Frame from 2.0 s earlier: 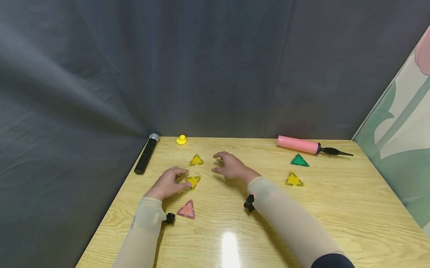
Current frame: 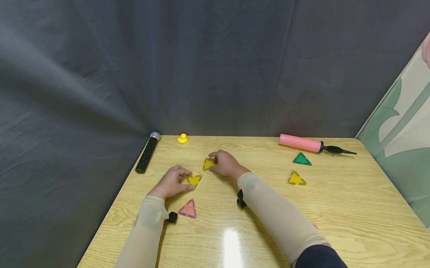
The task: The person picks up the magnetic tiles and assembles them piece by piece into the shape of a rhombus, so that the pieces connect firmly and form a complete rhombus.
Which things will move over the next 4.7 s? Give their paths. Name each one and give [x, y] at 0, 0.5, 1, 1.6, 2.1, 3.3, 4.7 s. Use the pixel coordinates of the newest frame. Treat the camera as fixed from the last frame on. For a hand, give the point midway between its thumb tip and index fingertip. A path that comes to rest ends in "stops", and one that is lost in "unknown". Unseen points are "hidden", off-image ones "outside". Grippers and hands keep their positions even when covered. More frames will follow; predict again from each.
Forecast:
yellow triangular magnetic tile: [194, 180] [195, 179] [195, 178] [201, 177] [214, 182] [243, 193] [243, 192]
yellow triangular magnetic tile: [209, 164] [208, 166] [214, 166] [223, 165] [234, 160] [257, 176] [246, 184]
left hand: [198, 181] [200, 180] [200, 179] [204, 181] [218, 189] [247, 200] [248, 199]
right hand: [214, 163] [212, 165] [219, 166] [229, 163] [241, 160] [266, 178] [255, 185]

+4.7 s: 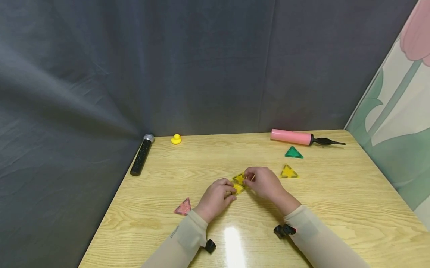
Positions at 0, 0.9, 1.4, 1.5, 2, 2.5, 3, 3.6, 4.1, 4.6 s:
pink triangular magnetic tile: [184, 208] [184, 208] [184, 208] [184, 208] [184, 208] [184, 208] [184, 208] [184, 208] [186, 209] [194, 200]
left hand: [242, 195] [244, 198] [244, 199] [244, 198] [244, 198] [244, 198] [226, 191] [198, 191] [194, 204] [202, 199]

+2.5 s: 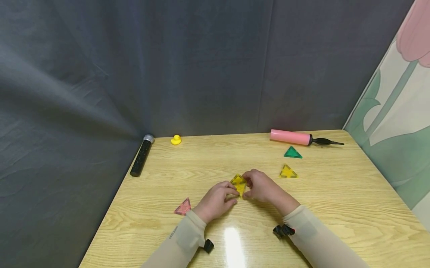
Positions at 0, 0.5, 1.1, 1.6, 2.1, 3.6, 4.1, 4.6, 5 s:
pink triangular magnetic tile: [184, 208] [184, 208] [184, 208] [186, 209] [194, 200] [208, 185] [211, 183] [213, 183] [215, 188]
left hand: [243, 198] [226, 192] [198, 192] [194, 204] [202, 199] [214, 187] [218, 185] stops

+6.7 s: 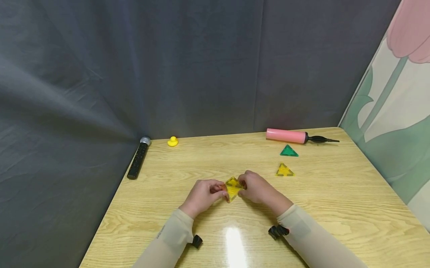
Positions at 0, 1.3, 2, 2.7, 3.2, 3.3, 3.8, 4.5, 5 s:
yellow triangular magnetic tile: [233, 192] [233, 193] [232, 192] [230, 191] [225, 188] [223, 188] [219, 188] [206, 183] [199, 180]
yellow triangular magnetic tile: [233, 182] [233, 186] [232, 185] [230, 185] [225, 183] [223, 183] [219, 182] [206, 178] [199, 176]
pink triangular magnetic tile: [224, 191] [226, 189] [225, 188] [222, 187] [217, 185] [216, 185] [211, 184] [199, 181] [193, 178]
left hand: [232, 190] [235, 186] [235, 187] [232, 185] [227, 184] [226, 184] [220, 183] [208, 180] [201, 177]
right hand: [243, 190] [241, 188] [240, 188] [244, 188] [259, 189] [263, 190] [270, 195] [285, 199] [291, 209]

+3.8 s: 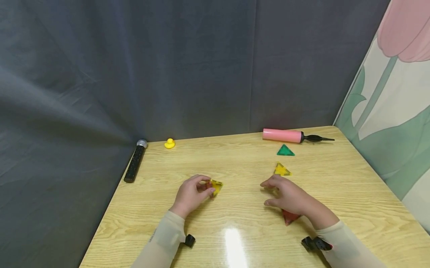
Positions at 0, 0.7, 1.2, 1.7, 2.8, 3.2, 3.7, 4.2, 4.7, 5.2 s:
yellow triangular magnetic tile: [216, 188] [204, 184] [197, 181] stops
yellow triangular magnetic tile: [216, 183] [204, 179] [197, 177] stops
pink triangular magnetic tile: [209, 185] [197, 182] [190, 180] stops
pink triangular magnetic tile: [290, 217] [290, 217] [289, 214] [289, 214] [297, 207] [300, 201] [305, 194] [307, 187] [308, 188] [304, 187]
yellow triangular magnetic tile: [281, 170] [281, 170] [281, 170] [281, 170] [281, 170] [281, 170] [282, 170] [280, 174] [278, 183] [272, 190]
left hand: [218, 184] [205, 181] [198, 179] [202, 170] [269, 175] [279, 177] [287, 176] [285, 182] [282, 190] [276, 197]
right hand: [268, 194] [282, 198] [289, 208] [290, 212] [300, 205] [304, 200] [311, 193] [314, 185] [309, 188] [308, 189]

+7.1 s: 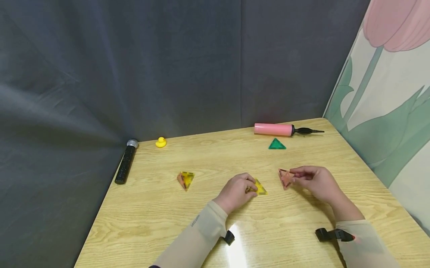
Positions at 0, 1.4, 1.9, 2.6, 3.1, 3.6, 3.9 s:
pink triangular magnetic tile: [286, 178] [274, 185] [274, 187] [271, 185] [270, 184] stops
yellow triangular magnetic tile: [259, 188] [267, 191] [268, 192] [268, 191] [267, 193] stops
right hand: [296, 177] [283, 181] [281, 182] [278, 187] stops

